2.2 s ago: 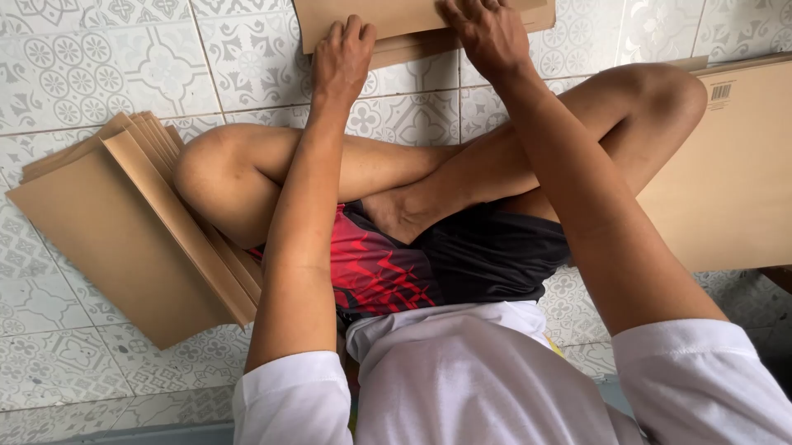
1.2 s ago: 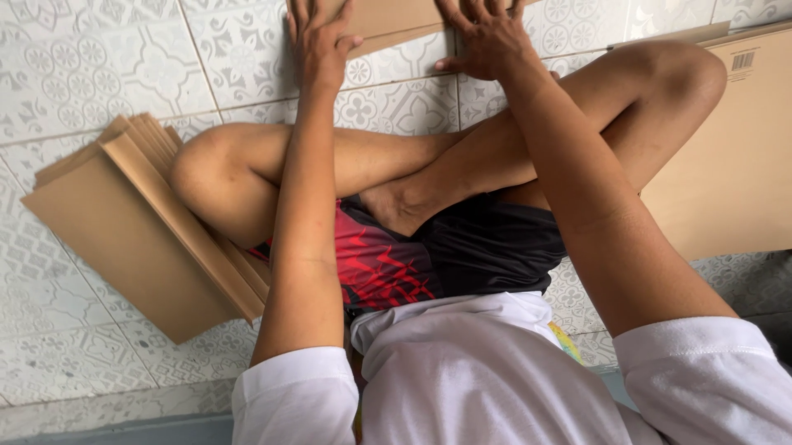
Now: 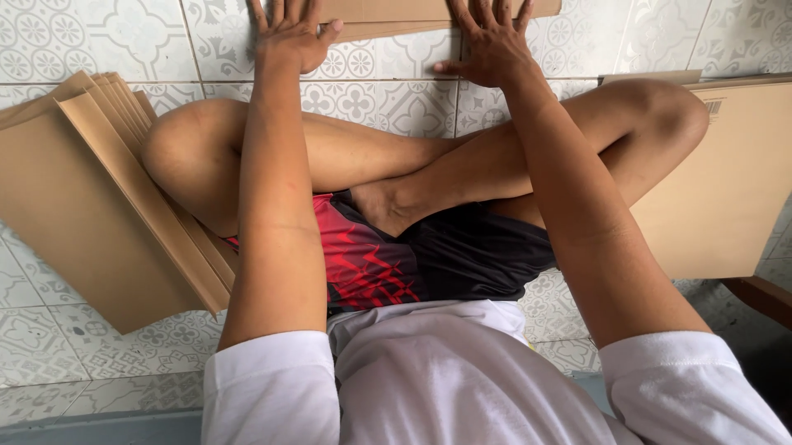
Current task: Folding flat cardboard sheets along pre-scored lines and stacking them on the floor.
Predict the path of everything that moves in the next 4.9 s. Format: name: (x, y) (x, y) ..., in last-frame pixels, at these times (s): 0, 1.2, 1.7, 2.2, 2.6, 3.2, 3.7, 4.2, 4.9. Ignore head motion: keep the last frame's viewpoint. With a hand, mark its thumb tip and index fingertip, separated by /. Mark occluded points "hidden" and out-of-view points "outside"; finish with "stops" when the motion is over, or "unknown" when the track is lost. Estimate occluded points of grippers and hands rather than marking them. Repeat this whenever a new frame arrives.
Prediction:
brown cardboard sheet: (408, 9) outside outside outside outside (402, 20) (74, 330) (110, 292) (118, 288)
left hand: (336, 22)/outside (355, 25)/outside (439, 47)/(425, 36) (373, 22)/outside (369, 12)/outside outside outside (78, 335)/(57, 328) (107, 315)/(45, 312)
right hand: (429, 69)/outside (495, 30)/outside (501, 28)/(523, 3) (502, 37)/outside (516, 37)/outside (494, 21)/outside (128, 292)/(68, 251) (178, 289)/(137, 253) (187, 276)/(144, 249)

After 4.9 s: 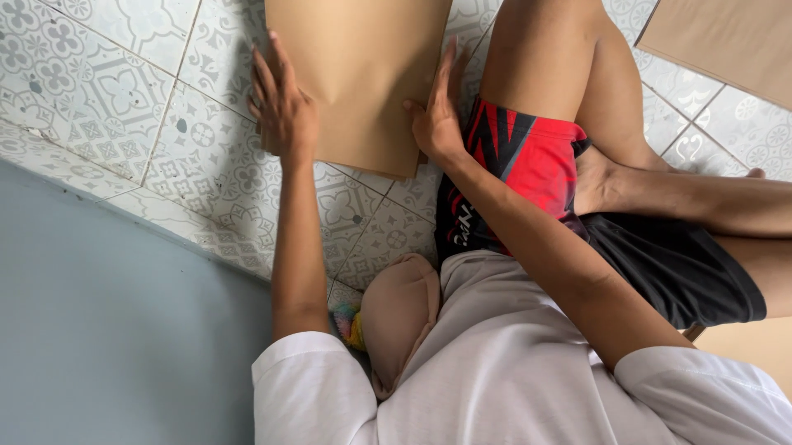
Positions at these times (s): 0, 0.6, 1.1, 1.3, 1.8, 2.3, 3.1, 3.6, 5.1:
brown cardboard sheet: (355, 68) (357, 60) (378, 42) (376, 38) (360, 27) (357, 37) (343, 46) (339, 24) (405, 61)
stack of folded cardboard sheets: (355, 77) (355, 77) (355, 77) (355, 77) (355, 77) (355, 77) (350, 54) (347, 32) (426, 74)
brown cardboard sheet: (724, 37) (724, 37) (724, 37) (724, 37) (724, 37) (724, 37) (724, 37) (724, 37) (776, 64)
left hand: (292, 91)/(274, 37) (348, 77)/(314, 48) (357, 93)/(321, 64) (355, 92)/(320, 62) (349, 87)/(313, 57) (350, 94)/(315, 65) (349, 141)/(313, 151) (358, 139)/(302, 168) (670, 69)/(660, 43)
right hand: (416, 106)/(449, 42) (360, 83)/(359, 39) (282, 34)/outside outside (371, 73)/outside (427, 28)/outside outside outside outside

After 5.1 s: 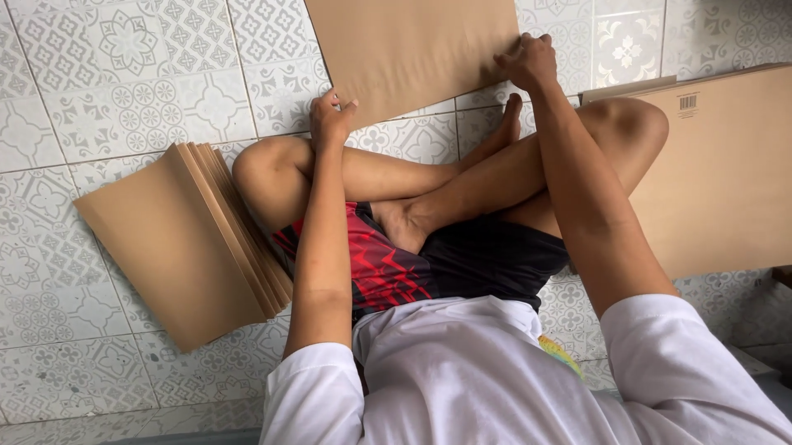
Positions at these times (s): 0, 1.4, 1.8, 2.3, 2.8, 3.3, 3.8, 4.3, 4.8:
brown cardboard sheet: (415, 43) (401, 55) (402, 59) (401, 63) (413, 67) (418, 71) (418, 74) (412, 73) (420, 76)
left hand: (352, 102)/(337, 90) (339, 107)/(325, 97) (334, 108)/(323, 103) (329, 107)/(316, 89) (349, 107)/(341, 87) (341, 105)/(335, 90) (343, 101)/(336, 89) (345, 105)/(339, 89) (353, 114)/(342, 91)
right hand: (497, 57)/(519, 44) (494, 74)/(491, 56) (487, 72)/(496, 51) (486, 60)/(483, 49) (486, 64)/(483, 58) (485, 64)/(490, 49) (477, 69)/(491, 34) (458, 75)/(478, 37) (350, 134)/(356, 107)

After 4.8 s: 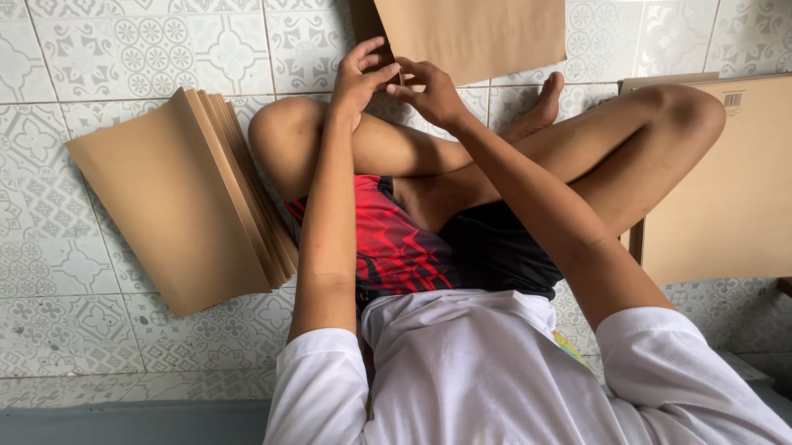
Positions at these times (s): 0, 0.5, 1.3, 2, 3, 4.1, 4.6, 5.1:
brown cardboard sheet: (474, 30) (474, 33) (480, 30) (459, 1) outside outside outside (475, 2)
left hand: (396, 68)/(385, 40) (394, 69)/(384, 38) (386, 70)/(381, 53) (397, 44)/(394, 47) (378, 34)/(381, 40) (373, 37)/(371, 29) (369, 41)/(361, 20) (391, 70)/(377, 16)
right hand: (392, 90)/(399, 60) (398, 75)/(394, 61) (410, 75)/(410, 50) (551, 14)/outside outside outside (583, 19)/outside (555, 27)/outside

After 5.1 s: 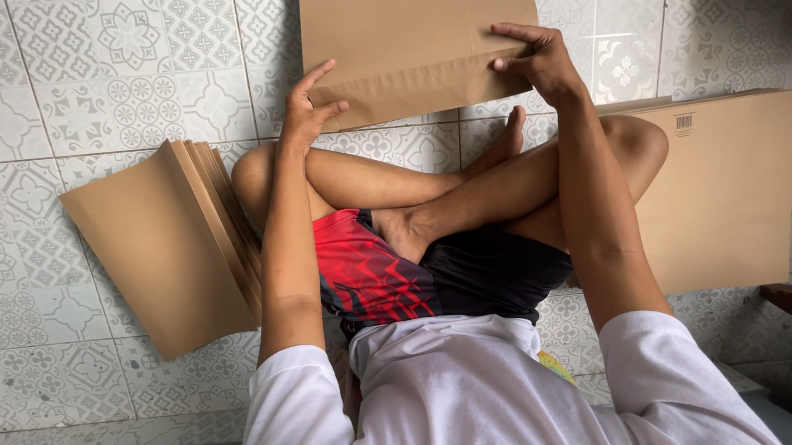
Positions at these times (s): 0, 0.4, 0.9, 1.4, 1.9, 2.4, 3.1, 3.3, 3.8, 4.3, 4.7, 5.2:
brown cardboard sheet: (418, 49) (410, 38) (409, 38) (410, 31) (401, 39) (398, 36) (394, 46) (394, 48) (397, 54) (398, 58) (396, 52) (405, 58)
left hand: (349, 111)/(333, 65) (334, 87)/(329, 69) (336, 83)/(334, 75) (327, 90)/(330, 82) (327, 83)/(325, 83) (329, 90)/(326, 70) (331, 83)/(339, 74) (333, 89)/(352, 67) (361, 96)/(357, 71) (360, 100)/(358, 78) (434, 81)/(424, 50) (399, 76)/(366, 53)
right hand: (493, 67)/(492, 29) (491, 54)/(493, 36) (485, 57)/(490, 38) (344, 88)/(338, 64) (473, 62)/(477, 66) (489, 44)/(489, 40) (459, 57)/(451, 40) (450, 65)/(435, 45) (438, 72)/(433, 44) (431, 83)/(433, 45) (431, 95)/(434, 47) (432, 94)/(440, 46)

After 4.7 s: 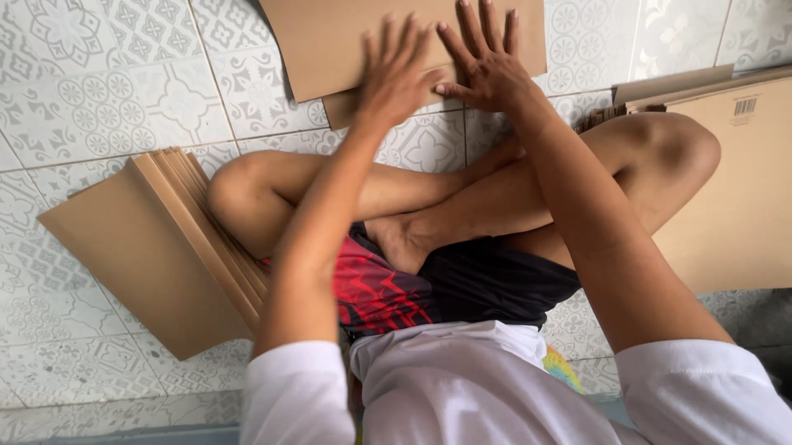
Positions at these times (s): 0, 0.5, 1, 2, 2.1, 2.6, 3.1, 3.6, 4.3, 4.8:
brown cardboard sheet: (396, 32) (407, 37) (405, 40) (400, 23) (399, 16) outside (383, 8) (423, 19) (405, 33) (394, 35)
left hand: (443, 68)/(431, 24) (402, 57)/(360, 28) (364, 68)/(317, 47) (359, 68)/(315, 47) (362, 68)/(317, 47) (376, 73)/(325, 39) (373, 80)/(325, 59) (372, 96)/(343, 65) (264, 13)/outside (232, 26)/(227, 12)
right hand: (439, 89)/(444, 21) (440, 89)/(452, 20) (432, 93)/(443, 23) (460, 12)/outside (477, 7)/outside (517, 44)/(553, 5) (502, 55)/(509, 51) (409, 155)/(413, 134) (532, 60)/outside (501, 45)/(520, 27)

